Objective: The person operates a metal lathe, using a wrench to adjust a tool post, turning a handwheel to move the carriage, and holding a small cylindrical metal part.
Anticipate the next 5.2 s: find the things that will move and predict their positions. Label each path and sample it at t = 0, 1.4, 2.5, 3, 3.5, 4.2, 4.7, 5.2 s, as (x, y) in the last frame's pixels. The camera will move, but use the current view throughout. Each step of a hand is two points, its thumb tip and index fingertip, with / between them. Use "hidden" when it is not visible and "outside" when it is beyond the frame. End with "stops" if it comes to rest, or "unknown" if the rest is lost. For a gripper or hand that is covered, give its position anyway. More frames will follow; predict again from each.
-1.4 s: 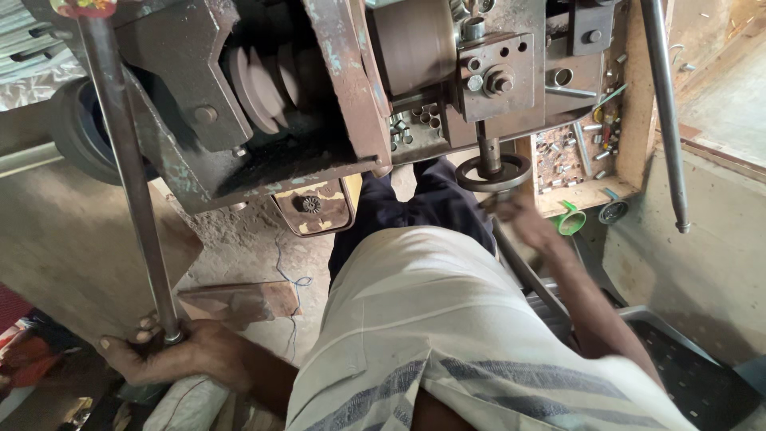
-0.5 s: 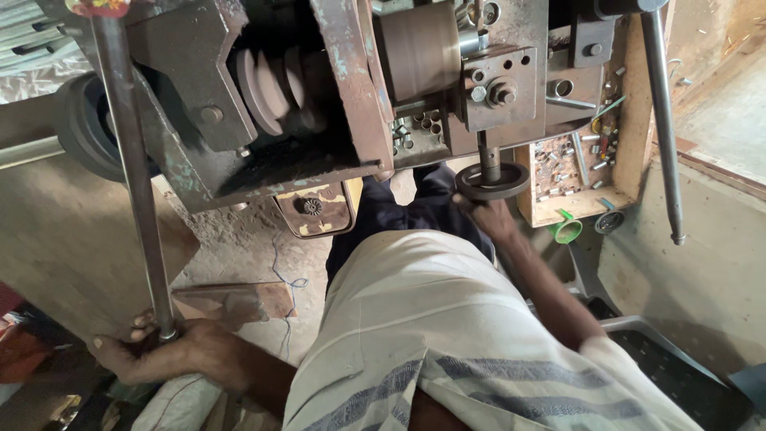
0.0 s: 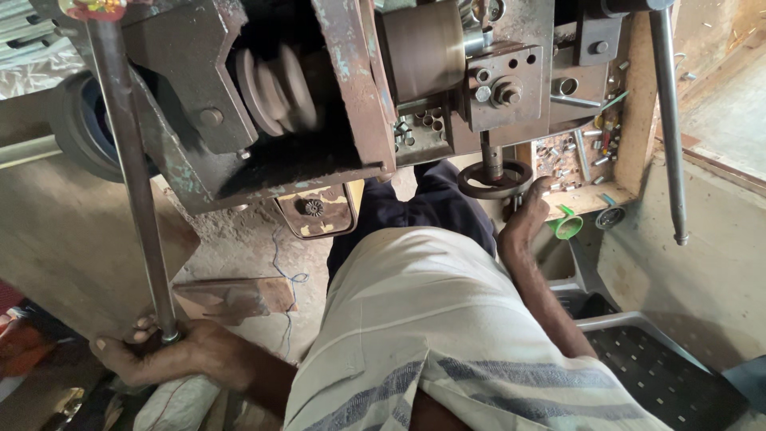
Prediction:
long steel lever with rounded knob: (138, 186) (136, 188) (133, 192) (133, 190) (132, 186) (136, 184) (127, 181) (105, 214)
left hand: (108, 350)/(101, 331) (135, 351)/(132, 341) (99, 349)/(115, 339) (95, 348)/(121, 347) (102, 347)/(100, 325) (139, 340)/(130, 339) (113, 344)/(108, 323) (115, 337)/(108, 321)
right hand: (551, 178)/(515, 199) (499, 175)/(499, 169) (540, 180)/(509, 203) (555, 172)/(525, 196) (456, 188)/(460, 194) (486, 179)/(484, 177) (465, 185)/(462, 180) (457, 185)/(455, 176)

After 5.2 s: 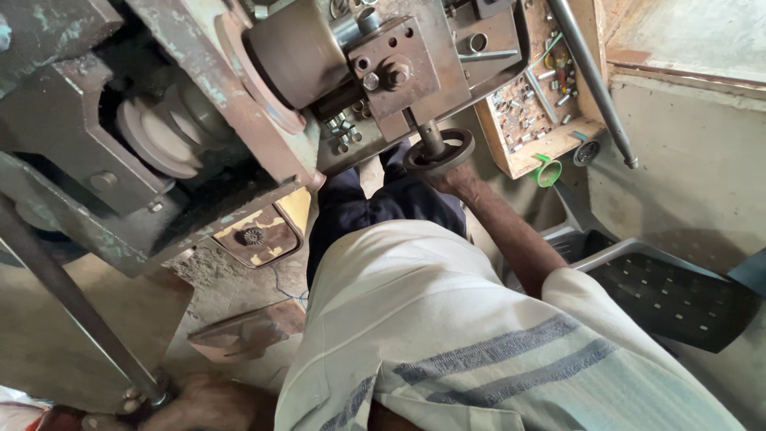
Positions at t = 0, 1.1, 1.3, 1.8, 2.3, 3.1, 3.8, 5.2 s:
long steel lever with rounded knob: (66, 293) (80, 259) (85, 259) (87, 259) (79, 260) (52, 294) (69, 258) (84, 259)
left hand: (106, 409)/(98, 395) (94, 424)/(102, 408) (100, 422)/(100, 404) (111, 418)/(100, 412) (94, 424)/(110, 408) (143, 384)/(109, 401) (123, 398)/(149, 395) (93, 422)/(92, 407)
right hand: (417, 170)/(412, 161) (455, 152)/(451, 145) (425, 175)/(425, 175) (485, 145)/(456, 159) (507, 130)/(493, 164) (430, 192)/(435, 192) (425, 161)/(432, 148) (428, 169)/(421, 159)

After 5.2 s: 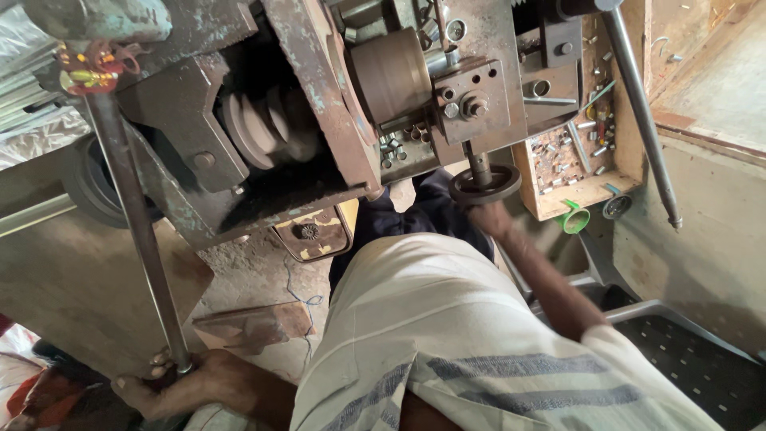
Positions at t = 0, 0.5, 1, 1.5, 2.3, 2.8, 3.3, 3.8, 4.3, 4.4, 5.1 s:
long steel lever with rounded knob: (141, 230) (140, 230) (138, 231) (136, 228) (141, 226) (156, 220) (205, 208) (209, 208) (208, 209) (209, 210) (209, 202)
small cylindrical metal sleeve: hidden hidden hidden hidden hidden hidden hidden hidden (428, 30) (439, 23) (571, 102)
left hand: (122, 387)/(122, 372) (148, 372)/(122, 378) (129, 389)/(118, 368) (124, 386)/(123, 370) (175, 349)/(141, 370) (167, 361)/(190, 356) (244, 345)/(252, 337) (260, 338)/(262, 332) (263, 338)/(260, 332) (262, 339)/(258, 332) (260, 332)/(267, 329)
right hand: (468, 196)/(462, 185) (522, 181)/(489, 194) (543, 178)/(508, 203) (545, 167)/(527, 198) (476, 207)/(466, 206) (463, 207)/(467, 195) (541, 48)/(536, 38) (442, 51)/(443, 19) outside/(461, 5) outside/(468, 12) (576, 124)/(564, 79)

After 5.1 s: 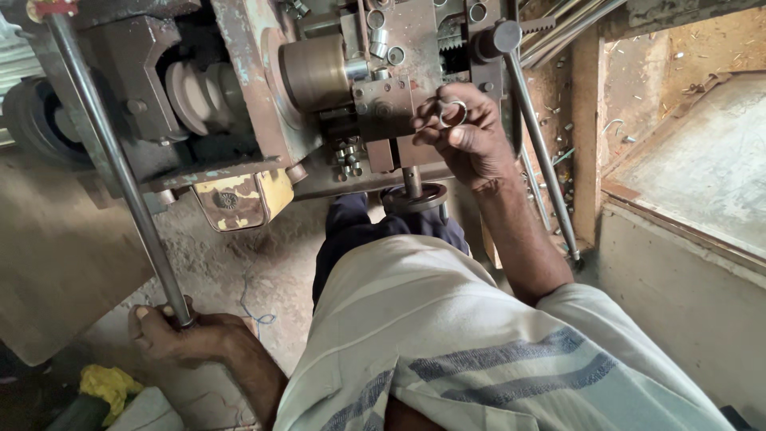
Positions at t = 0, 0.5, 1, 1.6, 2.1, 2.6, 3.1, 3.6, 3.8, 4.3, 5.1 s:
long steel lever with rounded knob: (122, 170) (127, 173) (141, 175) (141, 186) (137, 185) (135, 187) (135, 191) (133, 194) (134, 198) (138, 204) (139, 207)
small cylindrical metal sleeve: (452, 114) (457, 144) (428, 160) (409, 175) (414, 202) (430, 193) (419, 213) (415, 201) (399, 203) (405, 209) (426, 187)
right hand: (455, 133)/(448, 93) (462, 169)/(449, 119) (441, 179)/(430, 141) (404, 198)/(432, 121) (410, 225)/(489, 122) (428, 226)/(471, 120) (447, 235)/(424, 218) (449, 201)/(419, 209) (426, 218)/(408, 214) (423, 210)/(411, 208) (441, 188)/(421, 190)

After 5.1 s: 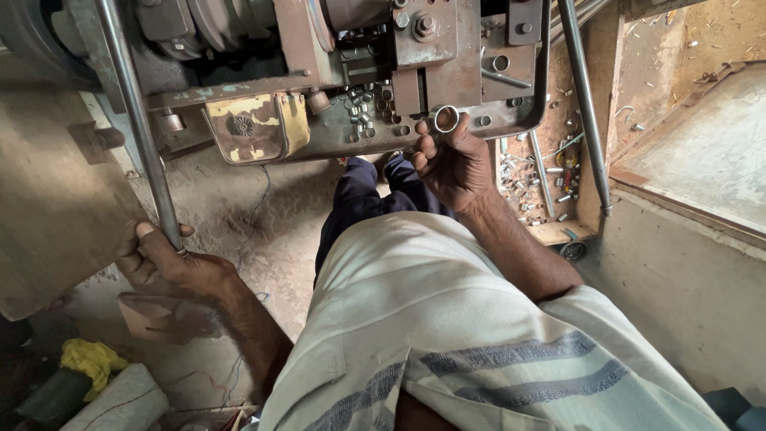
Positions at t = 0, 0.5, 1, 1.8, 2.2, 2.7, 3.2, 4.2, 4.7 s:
long steel lever with rounded knob: (139, 114) (134, 113) (139, 122) (138, 129) (137, 132) (142, 133) (117, 106) (128, 100) (129, 72)
steel feed lever with round hub: (584, 102) (584, 102) (584, 102) (584, 102) (584, 102) (584, 102) (584, 102) (584, 102) (598, 68)
small cylindrical metal sleeve: (445, 119) (436, 127) (420, 136) (421, 155) (422, 156) hidden hidden hidden hidden
bent metal Allen wrench: (505, 79) (505, 79) (505, 79) (505, 79) (505, 79) (505, 79) (505, 79) (499, 89) (682, 45)
left hand: (144, 233)/(141, 225) (141, 234)/(139, 225) (142, 235)/(143, 228) (143, 238)/(143, 231) (143, 239)/(142, 230) (142, 239)/(141, 229) (131, 242)/(129, 229) (128, 223)/(132, 217) (138, 217)/(138, 208)
right hand: (462, 119)/(439, 123) (459, 127)/(441, 125) (422, 161)/(427, 122) (411, 185)/(478, 77) (409, 192)/(439, 104) (402, 169)/(396, 170) (413, 134)/(419, 127) (516, 108)/(518, 105) (656, 85)/(654, 80)

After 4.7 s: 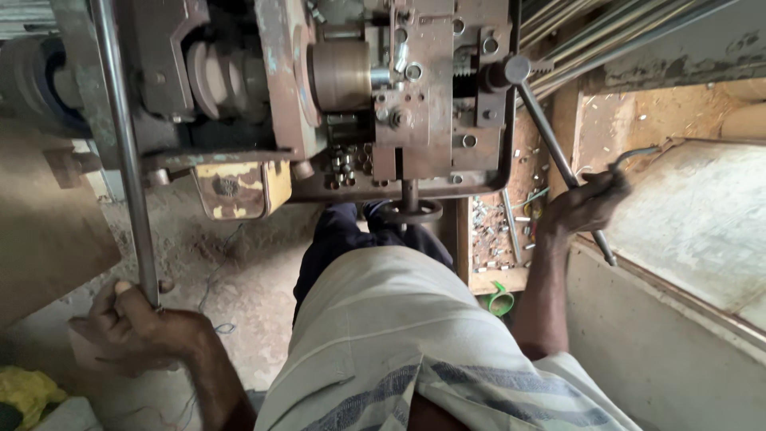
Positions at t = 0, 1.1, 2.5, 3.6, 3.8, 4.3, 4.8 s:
long steel lever with rounded knob: (126, 144) (130, 141) (101, 221) (119, 226) stops
steel feed lever with round hub: (564, 165) (592, 20) hidden (610, 51) stops
bent metal Allen wrench: (630, 157) hidden (441, 183) stops
left hand: (127, 294)/(126, 282) (107, 308)/(108, 302) (107, 388)/(104, 371) (217, 348)/(230, 341) (337, 345)/(337, 343) (360, 334)/(343, 330) (372, 230)/(368, 244)
right hand: (608, 178)/(606, 172) outside (458, 273)/(495, 264) (456, 161)/(466, 164) (443, 184)/(449, 157) (442, 154)/(429, 169) (535, 163)/(525, 177)

